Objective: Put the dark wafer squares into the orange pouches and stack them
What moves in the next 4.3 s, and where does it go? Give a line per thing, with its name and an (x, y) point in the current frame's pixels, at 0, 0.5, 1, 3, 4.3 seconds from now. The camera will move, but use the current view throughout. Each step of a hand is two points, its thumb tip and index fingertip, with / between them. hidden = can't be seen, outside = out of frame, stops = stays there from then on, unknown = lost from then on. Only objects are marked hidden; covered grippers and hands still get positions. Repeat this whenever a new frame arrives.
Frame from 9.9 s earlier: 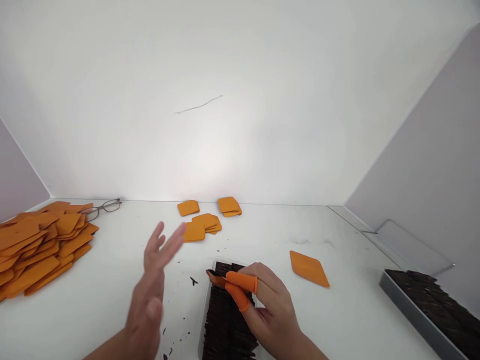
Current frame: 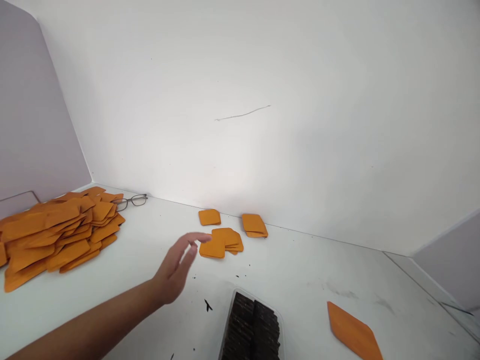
orange pouch: (212, 248) (212, 248) (212, 252) (227, 286) (285, 252)
left hand: (194, 250)/(204, 237) (211, 264)/(216, 245) (209, 265)/(213, 248) (209, 244)/(210, 244) (327, 303)/(282, 212)

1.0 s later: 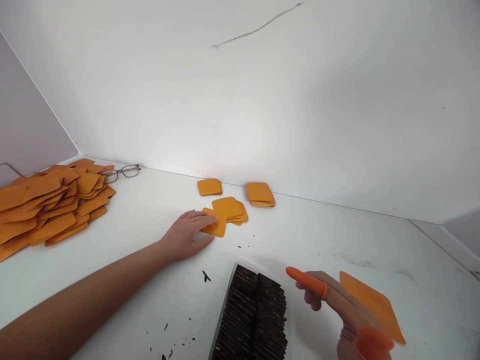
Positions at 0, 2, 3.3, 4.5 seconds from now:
orange pouch: (215, 223) (224, 281) (352, 229) (311, 219)
left hand: (211, 236)/(216, 219) (187, 216)/(195, 215) unknown

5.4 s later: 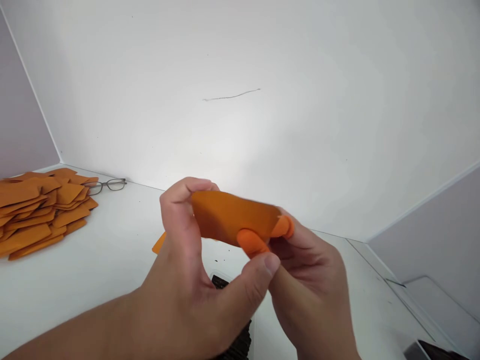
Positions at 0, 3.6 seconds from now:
orange pouch: (234, 218) (268, 255)
left hand: (269, 263)/(227, 195) (256, 276)/(268, 209)
right hand: (242, 236)/(248, 248) (266, 247)/(284, 269)

